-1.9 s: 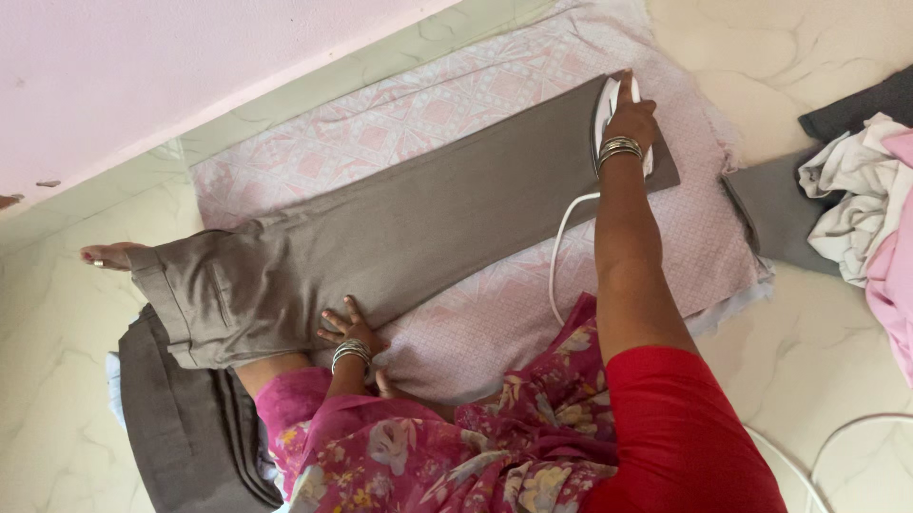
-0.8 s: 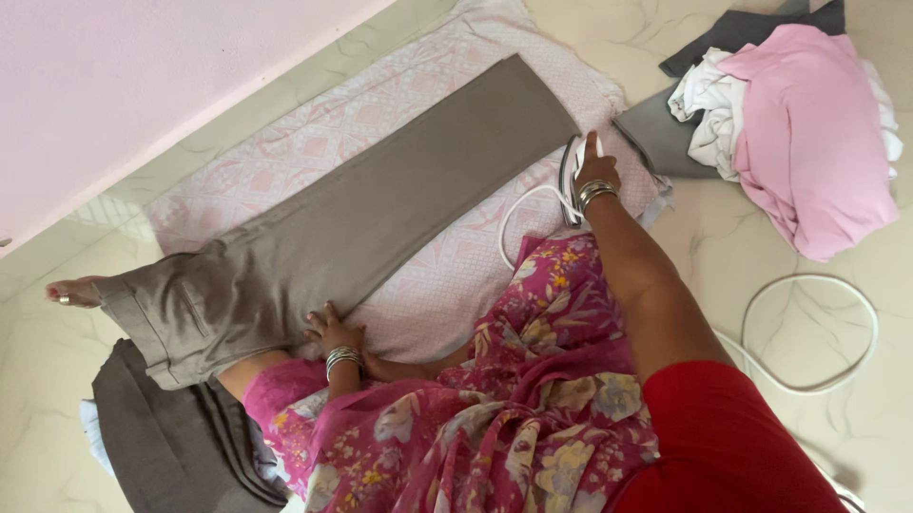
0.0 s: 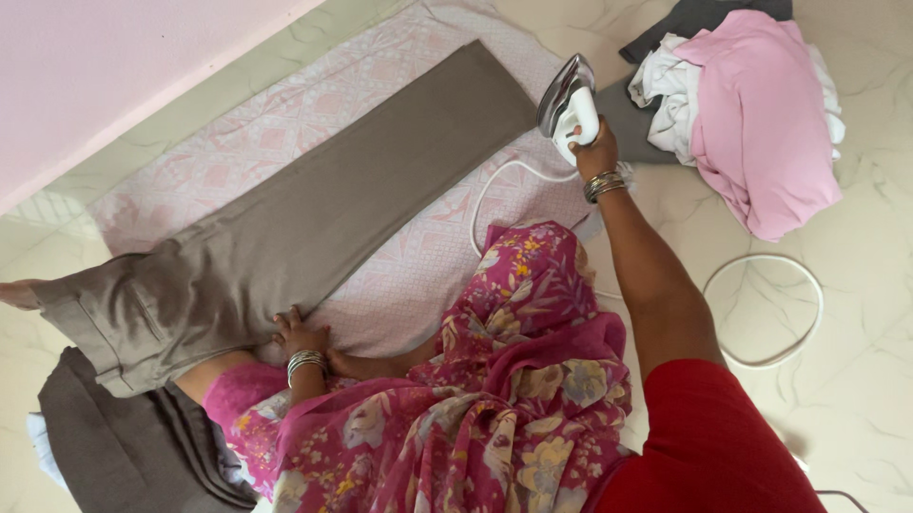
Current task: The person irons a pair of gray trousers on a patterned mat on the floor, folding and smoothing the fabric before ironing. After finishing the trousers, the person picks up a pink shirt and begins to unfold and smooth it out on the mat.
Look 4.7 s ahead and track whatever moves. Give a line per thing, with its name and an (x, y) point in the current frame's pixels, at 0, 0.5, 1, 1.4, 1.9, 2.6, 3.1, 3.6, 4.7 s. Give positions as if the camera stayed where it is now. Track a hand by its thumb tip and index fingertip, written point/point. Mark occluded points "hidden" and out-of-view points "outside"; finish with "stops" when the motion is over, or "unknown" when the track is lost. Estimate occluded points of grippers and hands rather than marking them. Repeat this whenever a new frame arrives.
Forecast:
white electric iron: (569, 107) (573, 135) (579, 140) (554, 137) stops
left hand: (331, 323)/(289, 299) (330, 324)/(285, 300) (333, 325)/(294, 302) (279, 316)/(264, 310) (130, 416)/(126, 420) (92, 378)/(88, 375) (96, 407)/(118, 399) (115, 378)/(97, 402) (140, 402)/(149, 404)
right hand: (568, 145)/(582, 127) (568, 163)/(579, 148) (573, 171)/(602, 141) (571, 184)/(575, 179) (379, 275)/(362, 235) (362, 306)/(357, 267) (362, 308)/(354, 270) (365, 308)/(358, 270) (365, 301)/(356, 264)

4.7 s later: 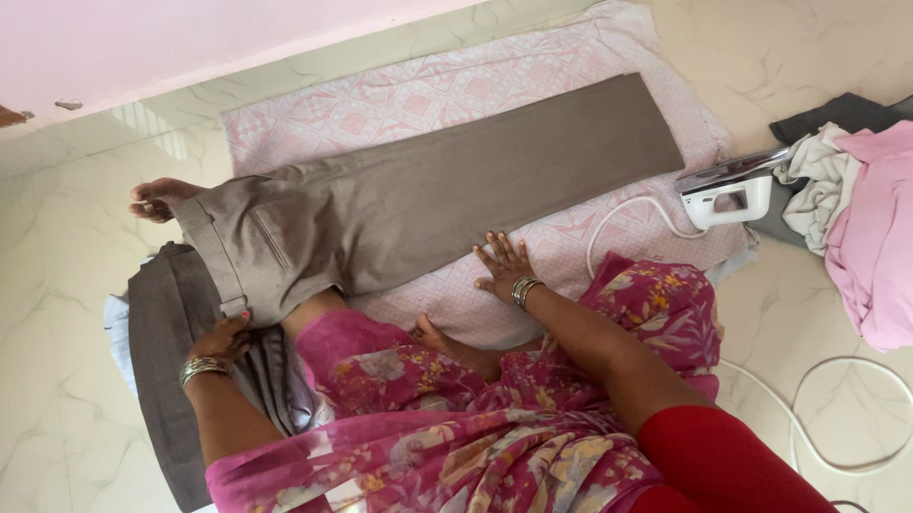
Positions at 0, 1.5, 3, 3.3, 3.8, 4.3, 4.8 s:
gray trousers: (428, 200) (449, 184) (530, 144) (531, 147) (532, 151) (534, 146) (475, 184)
left hand: (251, 307)/(250, 312) (284, 157)/(267, 126) (469, 254)/(457, 232) (444, 243)/(447, 236) (423, 249)/(420, 243) (455, 197)/(453, 198) (361, 263)/(363, 266)
right hand: (475, 285)/(476, 247) (498, 284)/(490, 249) (517, 210)/(526, 191) (539, 210)/(535, 197) (532, 231)/(536, 232) (546, 189)/(537, 200) (562, 183)/(558, 195)

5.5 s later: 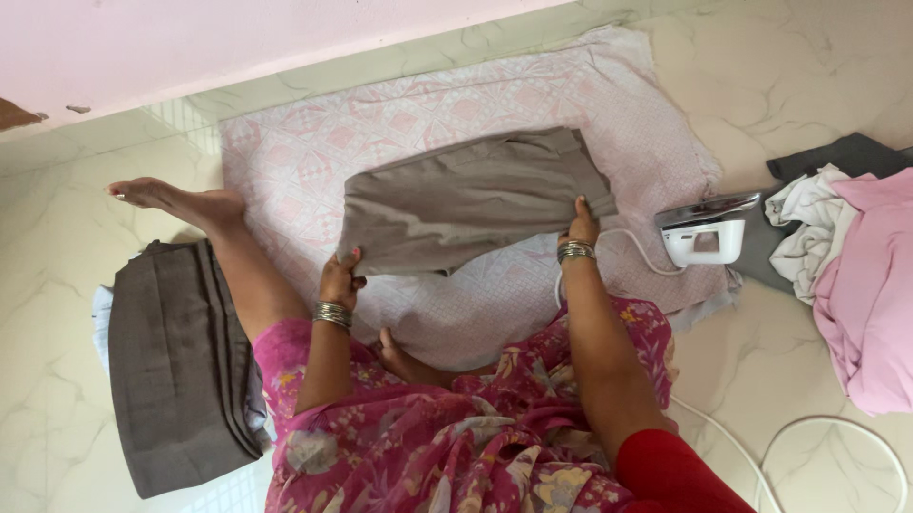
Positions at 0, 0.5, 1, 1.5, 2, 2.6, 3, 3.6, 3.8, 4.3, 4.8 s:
gray trousers: (474, 198) (464, 178) (453, 205) (457, 205) (449, 199) (456, 196) stops
left hand: (357, 248)/(356, 246) (291, 166)/(296, 175) (336, 266)/(328, 261) (375, 273)/(363, 259) (378, 278)/(362, 255) (387, 277)/(366, 252) (394, 273)/(368, 249) (395, 275)/(372, 250) (395, 274)/(372, 250) (454, 235)/(443, 205) (385, 162)/(364, 141)
right hand: (582, 191)/(582, 191) (610, 123)/(613, 120) (568, 216)/(585, 226) (517, 227)/(521, 203) (549, 148)/(565, 147) (559, 115)/(569, 113) (413, 231)/(408, 200) (518, 198)/(529, 172) stops

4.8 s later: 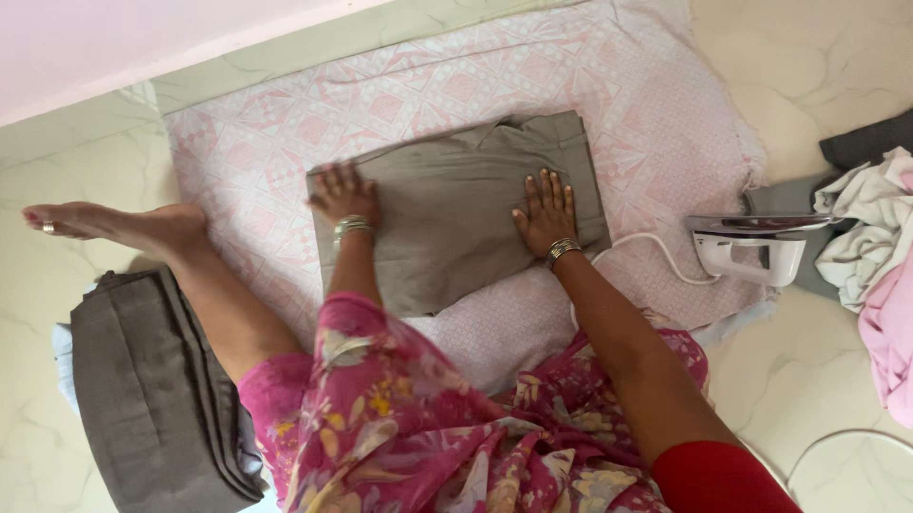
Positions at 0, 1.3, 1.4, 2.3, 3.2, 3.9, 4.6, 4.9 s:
white electric iron: (752, 247) (752, 247) (752, 247) (752, 247) (721, 212) (689, 198) (475, 236) (451, 242)
left hand: (372, 178)/(348, 155) (391, 238)/(375, 211) (391, 238)/(375, 212) (395, 248)/(379, 221) (382, 308)/(354, 289) (383, 323)/(362, 297) (137, 186)/(81, 189) (144, 184)/(77, 191)
right hand: (515, 213)/(532, 177) (515, 154)/(520, 125) (514, 153)/(519, 124) (522, 215)/(536, 184) (699, 220)/(703, 229) (691, 211)/(716, 205) (490, 213)/(491, 198) (466, 232)/(466, 197)

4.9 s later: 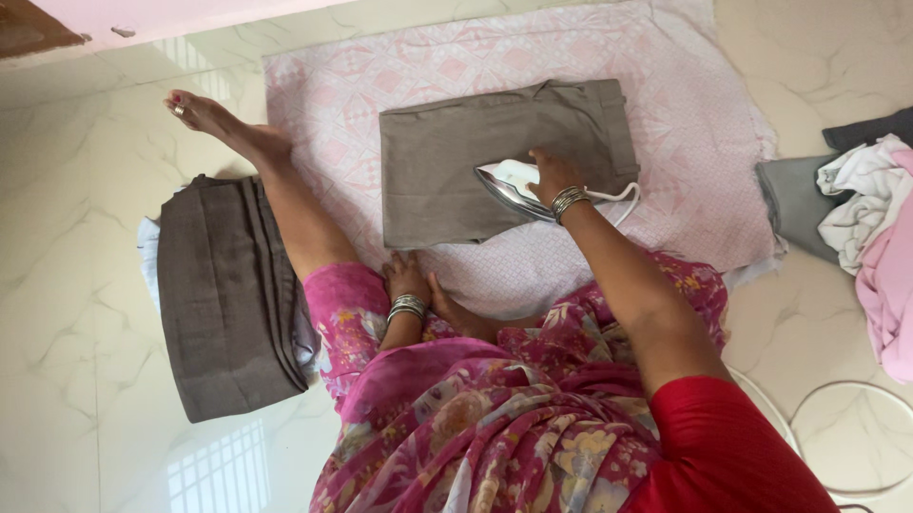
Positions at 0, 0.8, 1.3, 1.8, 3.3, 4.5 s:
white electric iron: (525, 188) (490, 171) (449, 135) (427, 136) (411, 213) (507, 141)
left hand: (237, 101)/(182, 97) (227, 106)/(172, 92) (216, 107)/(162, 92) (214, 108)/(160, 91) (238, 98)/(180, 91) (252, 97)/(196, 85)
right hand: (525, 190)/(529, 155) (504, 174)/(480, 144) (462, 143)/(441, 104) (445, 146)/(418, 105) (418, 221)/(402, 182) (522, 150)/(502, 108)

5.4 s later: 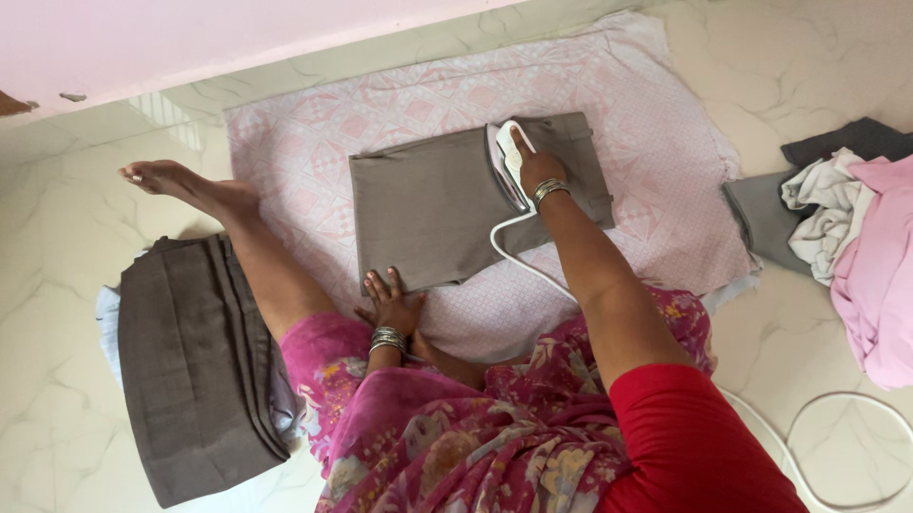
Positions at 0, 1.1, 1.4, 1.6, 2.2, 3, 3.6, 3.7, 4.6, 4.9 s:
white electric iron: (514, 164) (551, 198) (553, 214) (555, 228) (546, 273) (524, 232) (512, 244) (498, 244) (425, 265) (400, 273)
left hand: (427, 296)/(390, 268) (426, 300)/(391, 271) (426, 301)/(391, 271) (427, 300)/(391, 272) (417, 299)/(393, 270) (415, 309)/(401, 283) (263, 210)/(221, 203) (198, 177)/(139, 181) (188, 179)/(138, 183) (185, 182)/(137, 186)
right hand: (529, 167)/(512, 129) (559, 199)/(565, 154) (563, 221)/(565, 175) (566, 234)/(566, 187) (556, 280)/(557, 232) (539, 220)/(525, 213) (521, 242)/(510, 230) (504, 246)/(496, 232) (423, 264)/(425, 244) (388, 281)/(389, 255)

